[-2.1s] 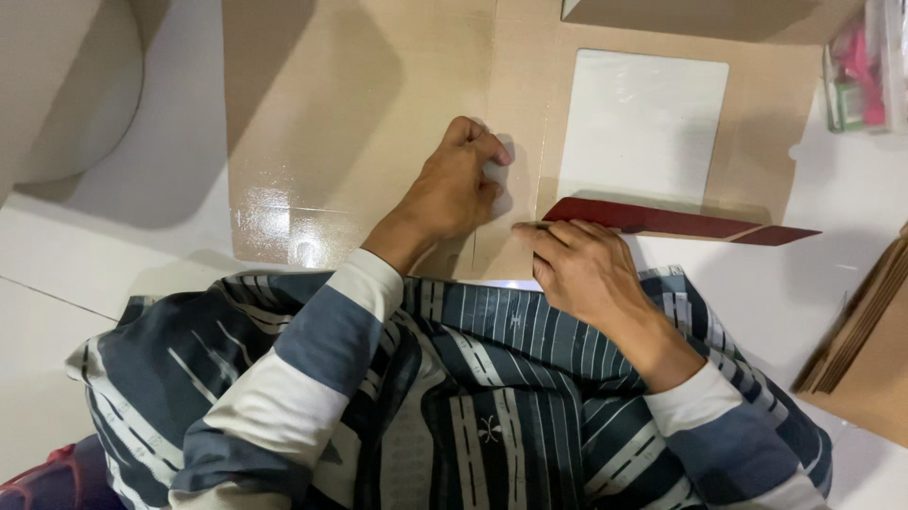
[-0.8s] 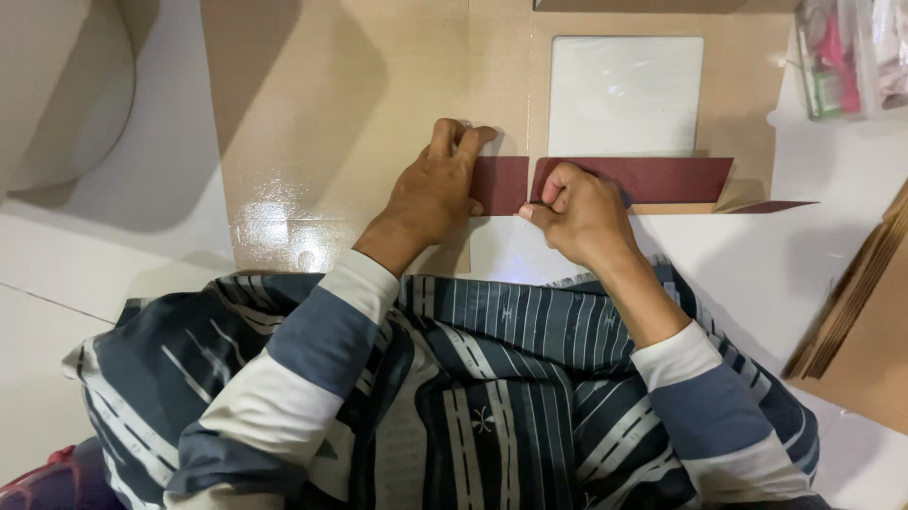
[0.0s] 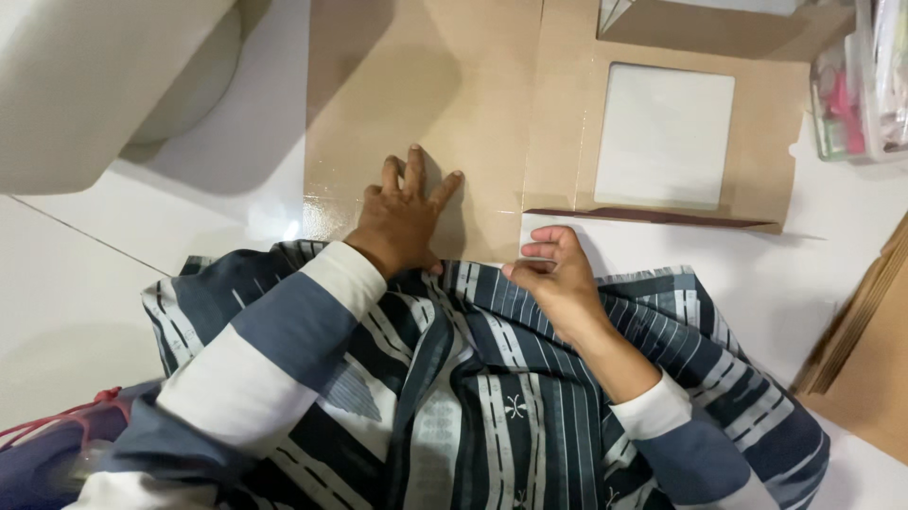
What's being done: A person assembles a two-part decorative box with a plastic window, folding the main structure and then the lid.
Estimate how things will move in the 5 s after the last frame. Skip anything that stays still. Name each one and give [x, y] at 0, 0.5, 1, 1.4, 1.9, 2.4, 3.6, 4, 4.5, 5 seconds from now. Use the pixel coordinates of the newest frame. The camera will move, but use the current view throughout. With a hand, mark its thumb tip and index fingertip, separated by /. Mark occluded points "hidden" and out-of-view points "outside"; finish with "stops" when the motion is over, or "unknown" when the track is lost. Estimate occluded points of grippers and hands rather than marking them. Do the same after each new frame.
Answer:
maroon and tan cardboard box with window: [546, 120] [540, 123] [548, 127] [546, 127] [544, 120] [542, 118] [545, 124] [543, 120] [524, 121] [521, 122]
left hand: [437, 273]/[453, 178] [460, 268]/[475, 197] [438, 266]/[474, 198] [438, 244]/[448, 219] [414, 174]/[393, 142] [462, 200]/[422, 106] [357, 189]/[337, 104] [335, 153]/[314, 133] [331, 167]/[322, 167] [299, 169]/[285, 173]
right hand: [505, 271]/[537, 237] [521, 258]/[533, 228] [498, 257]/[513, 228] [505, 234]/[503, 223] [504, 189]/[530, 162] [477, 202]/[501, 180] [512, 204]/[495, 187] [417, 221]/[410, 179] [344, 230]/[355, 200] [343, 189]/[361, 160]

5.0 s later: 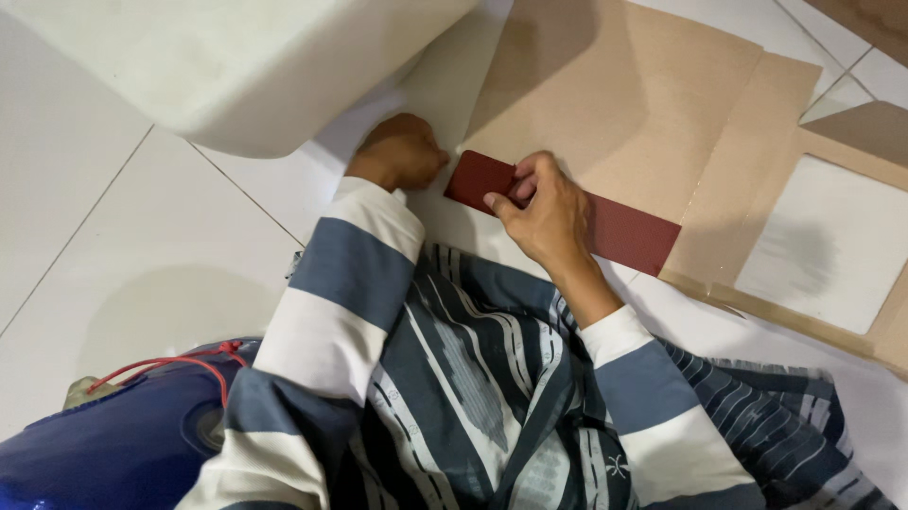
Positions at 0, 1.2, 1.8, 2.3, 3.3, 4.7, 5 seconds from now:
maroon and tan cardboard box with window: [709, 181] [719, 179] [746, 213] [726, 258] [779, 289] [719, 285] [702, 293]
left hand: [448, 167]/[429, 167] [436, 181]/[432, 176] [529, 175]/[480, 129] [512, 174]/[493, 125] [578, 181]/[674, 125] [644, 234]/[654, 163] [637, 245]/[624, 191]
right hand: [493, 201]/[519, 176] [497, 204]/[522, 154] [553, 259]/[579, 214] [539, 285]/[539, 283] [781, 187]/[907, 97] [729, 199]/[710, 151] [638, 263]/[674, 184]

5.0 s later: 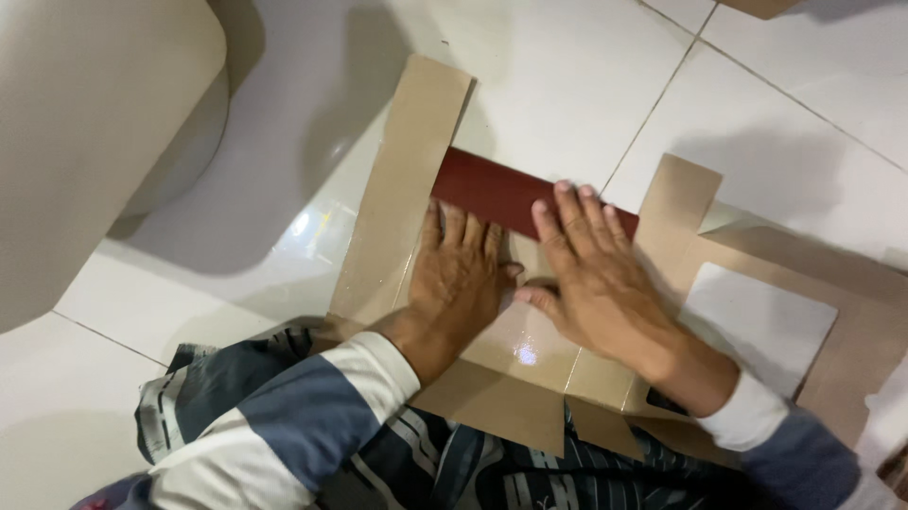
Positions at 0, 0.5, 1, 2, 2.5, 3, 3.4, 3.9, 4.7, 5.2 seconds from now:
maroon and tan cardboard box with window: [596, 319] [608, 328] [603, 328] [605, 326] [606, 322] [600, 323] [594, 325] [591, 320] [603, 317] [582, 344]
left hand: [521, 277]/[499, 216] [532, 280]/[512, 194] [523, 277]/[546, 223] [525, 274]/[544, 220] [523, 274]/[548, 216] [516, 267]/[538, 209] [520, 266]/[535, 212] [516, 265]/[529, 210] [406, 130]/[414, 117] [410, 123]/[419, 119]
right hand: [525, 297]/[540, 205] [566, 284]/[554, 237] [488, 181]/[512, 156] [610, 214]/[649, 203] [641, 228]/[665, 174] [689, 221]/[689, 195] [634, 285]/[633, 261] [622, 295]/[666, 237] [541, 195]/[559, 158] [479, 161]/[483, 120]

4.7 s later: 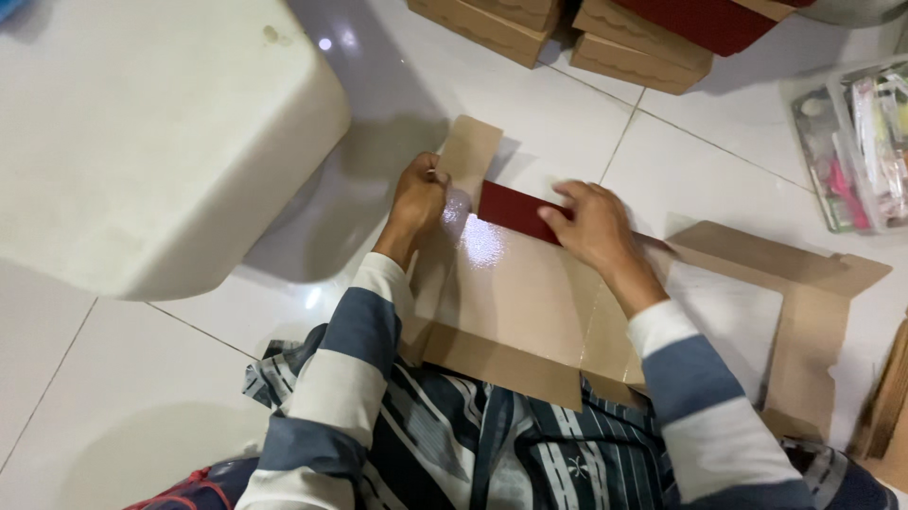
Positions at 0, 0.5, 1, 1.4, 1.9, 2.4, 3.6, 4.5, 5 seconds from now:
maroon and tan cardboard box with window: [603, 305] [588, 306] [587, 306] [584, 304] [589, 290] [613, 305] [666, 272] [601, 214] [601, 225]
left hand: [445, 177]/[451, 169] [455, 164]/[460, 162] [467, 154]/[472, 171] [468, 153]/[472, 168] [442, 132]/[467, 152] [481, 146]/[482, 125] [589, 313]/[549, 154] [564, 217]/[551, 211] [582, 231]/[566, 221]
right hand: [546, 215]/[556, 190] [504, 181]/[506, 156] [496, 191]/[490, 181] [485, 175]/[490, 183] [538, 238]/[550, 165] [612, 209]/[621, 137] [709, 184]/[663, 157] [648, 209]/[644, 173] [653, 208]/[657, 188]

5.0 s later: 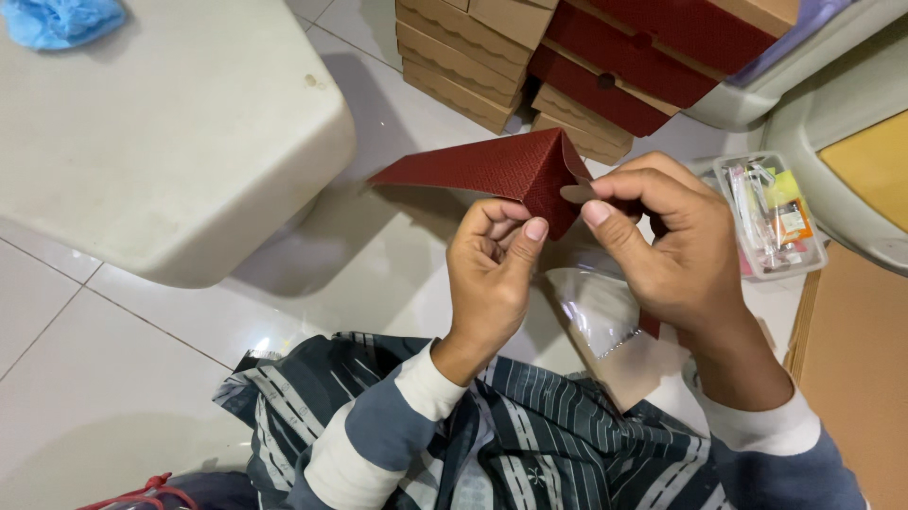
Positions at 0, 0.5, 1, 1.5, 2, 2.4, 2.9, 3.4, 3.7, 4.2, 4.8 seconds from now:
maroon and tan cardboard box with window: [553, 220] [558, 223] [559, 223] [552, 224] [548, 229] [544, 225] [557, 232] [611, 231] [674, 240] [644, 241] [613, 242]
left hand: [540, 224]/[528, 220] [554, 231]/[540, 228] [554, 231]/[541, 226] [555, 229]/[544, 222] [534, 225]/[537, 208] [548, 241]/[544, 212] [545, 245]/[549, 230] [684, 468]/[743, 445] [610, 400]/[602, 224] [525, 288]/[585, 203] [515, 245]/[541, 208]
right hand: [587, 205]/[589, 193] [582, 210]/[581, 210] [575, 209]/[575, 204] [579, 202]/[576, 200] [564, 219]/[571, 205] [559, 227]/[557, 222] [534, 261]/[569, 215] [719, 136]/[714, 89] [784, 109]/[808, 79] [776, 202]/[858, 173] [631, 226]/[645, 226]

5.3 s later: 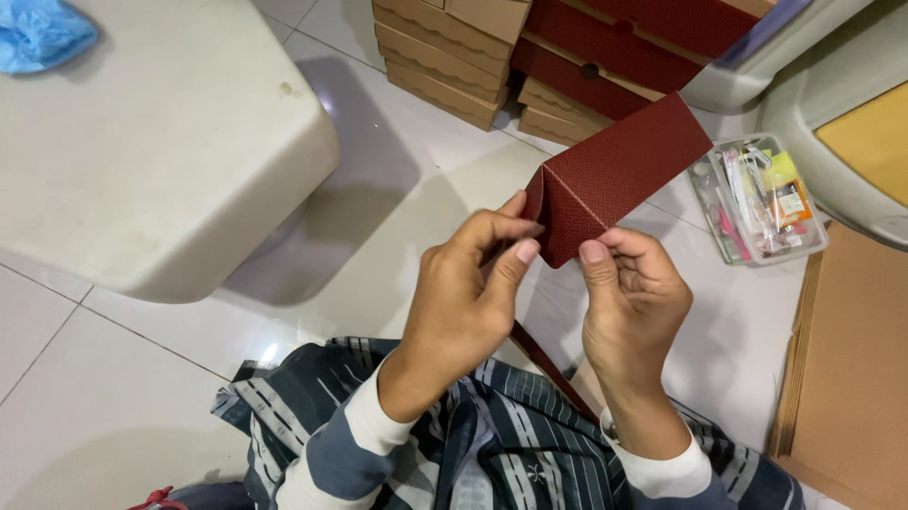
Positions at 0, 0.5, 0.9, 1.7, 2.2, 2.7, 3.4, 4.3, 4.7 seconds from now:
maroon and tan cardboard box with window: [582, 220] [582, 229] [581, 229] [575, 230] [583, 232] [566, 229] [549, 247] [549, 230] [549, 243]
left hand: [535, 244]/[537, 229] [548, 254]/[558, 236] [548, 254]/[554, 236] [531, 257]/[524, 272] [552, 269]/[538, 262] [560, 282]/[539, 186] [565, 301]/[551, 207] [474, 221]/[468, 177] [341, 202]/[336, 152]
right hand: [589, 241]/[597, 237] [580, 255]/[583, 257] [575, 256]/[583, 248] [564, 262]/[561, 245] [563, 263]/[568, 244] [565, 256]/[563, 224] [563, 269]/[548, 225] [603, 259]/[612, 246] [692, 244]/[693, 221]

